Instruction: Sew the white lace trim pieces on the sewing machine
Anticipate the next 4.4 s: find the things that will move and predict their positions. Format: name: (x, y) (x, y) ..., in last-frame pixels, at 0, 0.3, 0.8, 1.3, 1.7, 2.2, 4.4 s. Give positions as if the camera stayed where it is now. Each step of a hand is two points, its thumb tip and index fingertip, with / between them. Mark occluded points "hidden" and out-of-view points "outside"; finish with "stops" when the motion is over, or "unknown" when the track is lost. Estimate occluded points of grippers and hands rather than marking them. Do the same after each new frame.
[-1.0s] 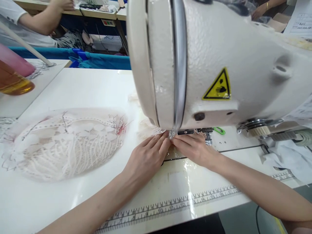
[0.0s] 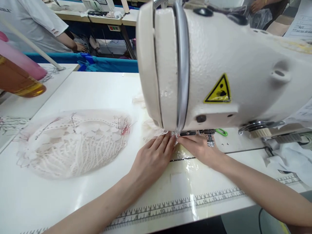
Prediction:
left hand: (170, 148)/(175, 138) (175, 148)/(176, 137) (177, 147)/(176, 136) (175, 149)/(176, 137) (173, 145)/(173, 137) (173, 144)/(172, 135) (167, 147)/(180, 138)
right hand: (187, 140)/(179, 141) (185, 138)/(178, 140) (184, 138)/(177, 137) (181, 147)/(177, 139) (179, 147)/(175, 136) (181, 146)/(178, 136) (183, 138)/(185, 141)

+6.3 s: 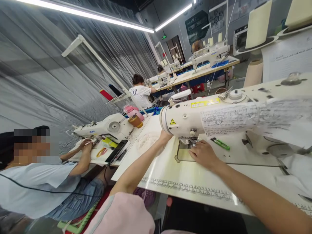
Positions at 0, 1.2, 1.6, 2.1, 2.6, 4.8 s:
white lace trim piece: (146, 140) hidden (184, 163) (180, 159) (180, 158) hidden
right hand: (190, 150)/(194, 155) (190, 150)/(196, 154) (193, 150)/(189, 150) (194, 150)/(190, 151) (197, 152)/(190, 149) unknown

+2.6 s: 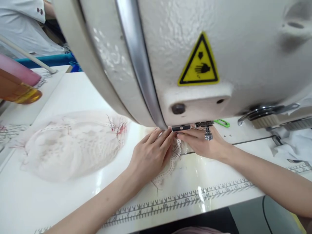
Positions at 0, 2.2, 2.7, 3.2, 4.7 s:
white lace trim piece: (168, 158) hidden hidden (171, 142) (172, 147)

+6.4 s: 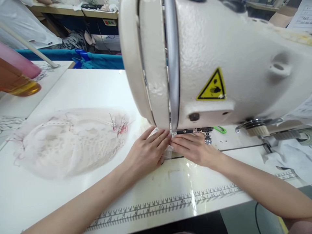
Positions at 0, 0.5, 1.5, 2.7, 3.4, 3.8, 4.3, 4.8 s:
white lace trim piece: (169, 146) (169, 146) (168, 143) (167, 143) (164, 136) (168, 146) stops
left hand: (162, 148)/(171, 137) (164, 147)/(172, 136) (165, 148)/(173, 135) (162, 148)/(171, 140) (168, 152)/(168, 151) (165, 153)/(174, 136) (162, 152)/(173, 137) (162, 151)/(173, 135)
right hand: (180, 144)/(172, 145) (183, 143)/(174, 145) (185, 138)/(179, 137) (182, 144)/(177, 149) (174, 158)/(174, 163) (174, 158)/(171, 160) (172, 159)/(171, 161) (173, 158)/(172, 159)

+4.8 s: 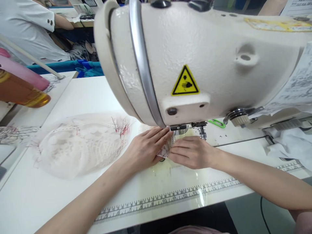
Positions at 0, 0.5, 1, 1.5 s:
white lace trim piece: (166, 144) (168, 144) (170, 142) (163, 133)
left hand: (163, 149)/(172, 133) (166, 149)/(173, 132) (166, 150)/(174, 133) (167, 150)/(175, 142)
right hand: (172, 155)/(172, 156) (179, 147)/(175, 151) (184, 139)/(182, 141) (184, 139)/(178, 142)

